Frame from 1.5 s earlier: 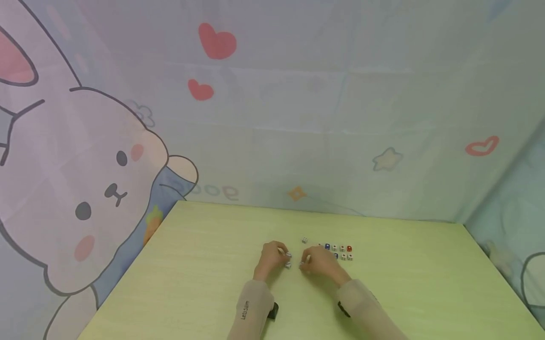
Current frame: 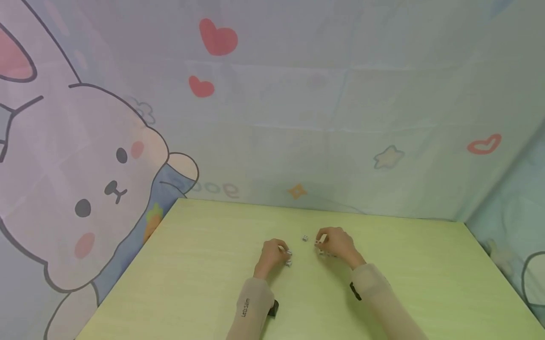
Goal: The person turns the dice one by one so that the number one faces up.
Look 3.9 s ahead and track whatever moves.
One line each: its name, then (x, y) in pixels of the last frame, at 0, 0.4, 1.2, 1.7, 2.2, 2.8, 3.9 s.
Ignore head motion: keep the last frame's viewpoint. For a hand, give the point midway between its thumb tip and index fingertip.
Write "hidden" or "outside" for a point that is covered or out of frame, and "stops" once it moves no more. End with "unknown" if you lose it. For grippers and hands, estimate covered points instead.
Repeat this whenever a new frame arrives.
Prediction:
right hand: (311, 240) (312, 242) (315, 239) (340, 236) (345, 244) stops

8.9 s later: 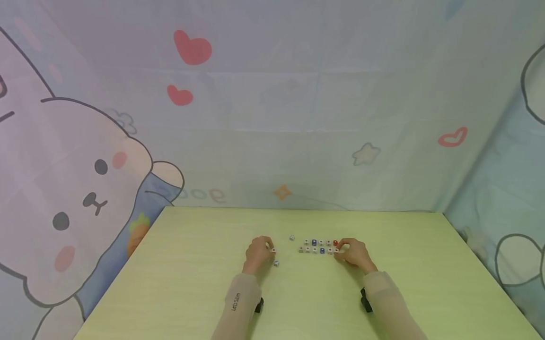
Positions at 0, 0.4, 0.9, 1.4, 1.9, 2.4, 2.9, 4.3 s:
small white die: (273, 250) (276, 248) (291, 235) (299, 239) stops
left hand: (271, 247) (275, 244) (290, 233) (296, 234) (294, 236) (288, 230) (287, 232) (281, 237)

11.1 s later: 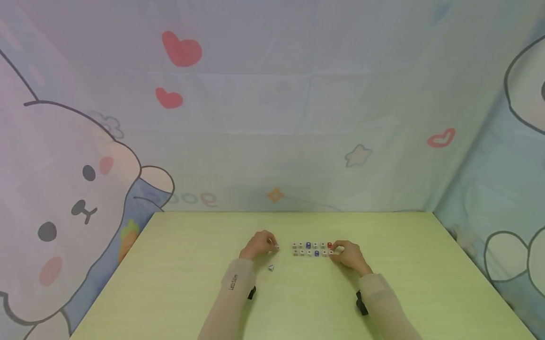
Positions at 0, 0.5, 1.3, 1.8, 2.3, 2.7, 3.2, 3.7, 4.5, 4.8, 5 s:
small white die: (277, 247) (277, 244) (281, 244) (285, 246) stops
left hand: (276, 242) (276, 239) (281, 239) (285, 241) (285, 240) (277, 239) (270, 254) (268, 262) stops

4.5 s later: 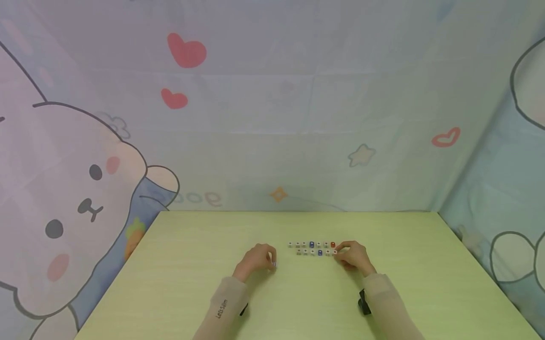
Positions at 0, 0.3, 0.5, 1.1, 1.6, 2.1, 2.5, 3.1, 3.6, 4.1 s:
small white die: (274, 265) (274, 265) (274, 266) (274, 266) (275, 265) (275, 263) (274, 264) (274, 266) (275, 266) (279, 252)
left hand: (273, 260) (272, 261) (273, 261) (274, 261) (274, 262) (272, 259) (272, 260) (274, 260) (274, 262) (278, 249)

